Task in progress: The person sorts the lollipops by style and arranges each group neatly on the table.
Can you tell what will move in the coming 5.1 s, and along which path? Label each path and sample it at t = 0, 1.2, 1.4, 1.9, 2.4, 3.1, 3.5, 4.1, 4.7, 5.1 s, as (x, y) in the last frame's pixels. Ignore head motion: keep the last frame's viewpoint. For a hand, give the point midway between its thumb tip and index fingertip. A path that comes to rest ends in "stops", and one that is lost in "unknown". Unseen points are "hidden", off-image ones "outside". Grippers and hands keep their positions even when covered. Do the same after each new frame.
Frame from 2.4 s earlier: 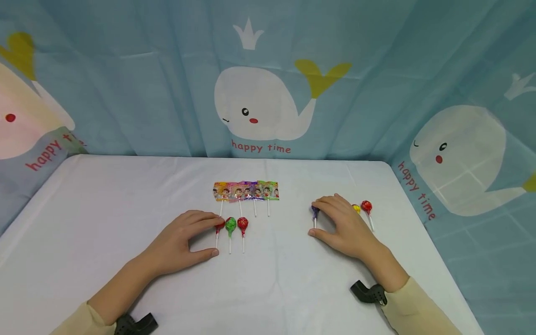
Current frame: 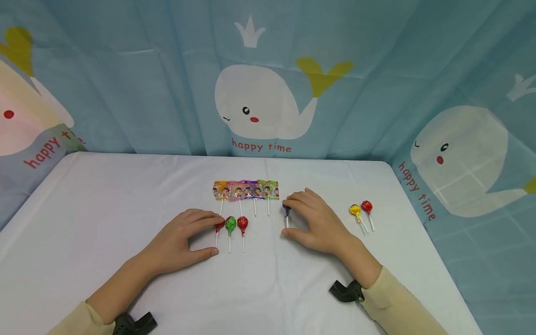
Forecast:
purple round lollipop: (287, 213) (271, 218) (269, 220) (263, 223) (257, 228) stops
right hand: (277, 219) (260, 226) (258, 228) (252, 232) (246, 237) stops

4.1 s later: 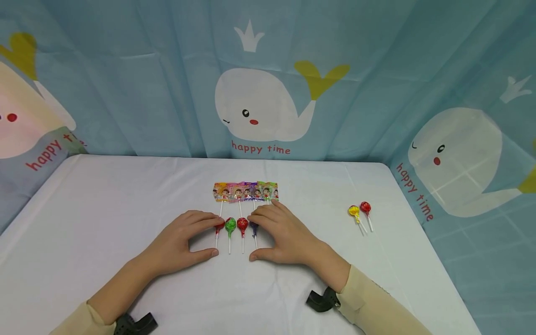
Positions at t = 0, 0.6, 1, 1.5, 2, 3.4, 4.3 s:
right hand: (242, 241) (242, 240) (244, 240) (250, 239) (256, 238) (271, 232) (291, 228)

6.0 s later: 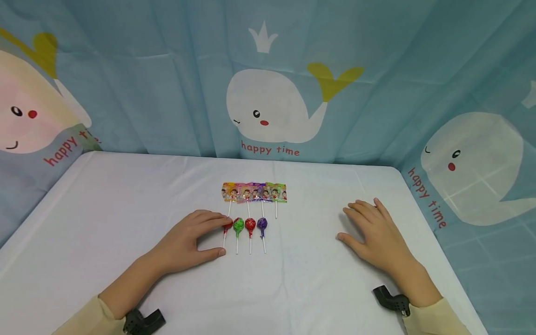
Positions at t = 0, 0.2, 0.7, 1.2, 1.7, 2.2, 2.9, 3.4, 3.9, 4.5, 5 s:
right hand: (338, 224) (343, 223) (352, 223) (358, 225) (359, 224) (358, 226) (355, 225) (355, 225) (357, 223) (355, 223) (350, 223)

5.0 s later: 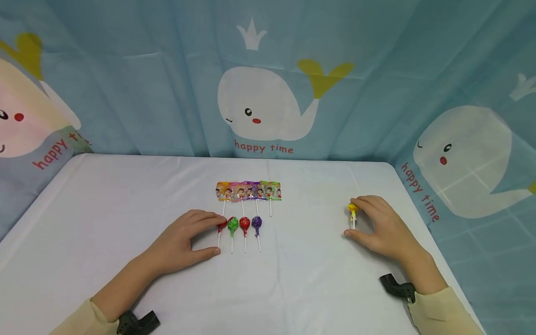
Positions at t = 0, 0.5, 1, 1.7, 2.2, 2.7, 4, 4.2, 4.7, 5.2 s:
yellow round lollipop: (353, 213) (347, 213) (343, 213) (336, 213) (332, 215) (326, 216) (307, 220) (303, 221) (293, 223) (285, 225)
right hand: (344, 219) (339, 219) (335, 219) (328, 221) (324, 224) (317, 225) (297, 230) (293, 232) (284, 234) (275, 236)

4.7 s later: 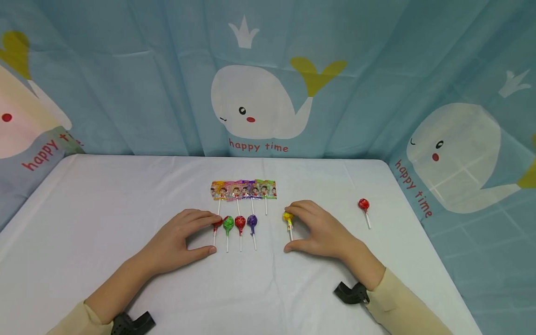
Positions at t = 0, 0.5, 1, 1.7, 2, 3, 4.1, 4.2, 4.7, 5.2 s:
yellow round lollipop: (288, 221) (280, 223) (270, 225) (264, 223) stops
right hand: (280, 233) (270, 234) (261, 236) (253, 234) (253, 235) (254, 236) (261, 223) (262, 224) (265, 225) (266, 225)

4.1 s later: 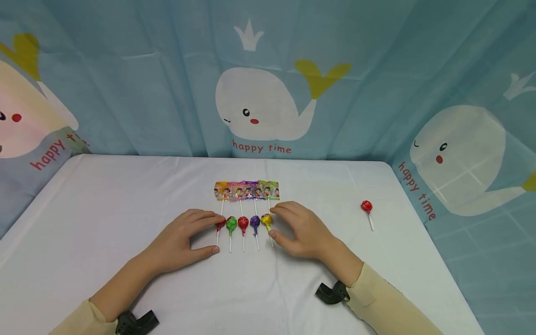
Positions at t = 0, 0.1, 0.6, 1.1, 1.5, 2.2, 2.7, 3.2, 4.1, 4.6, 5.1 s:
right hand: (264, 224) (265, 225) (268, 226) (269, 226) (276, 223) (288, 222) (293, 222) (299, 219) (318, 215) (335, 214) (343, 215)

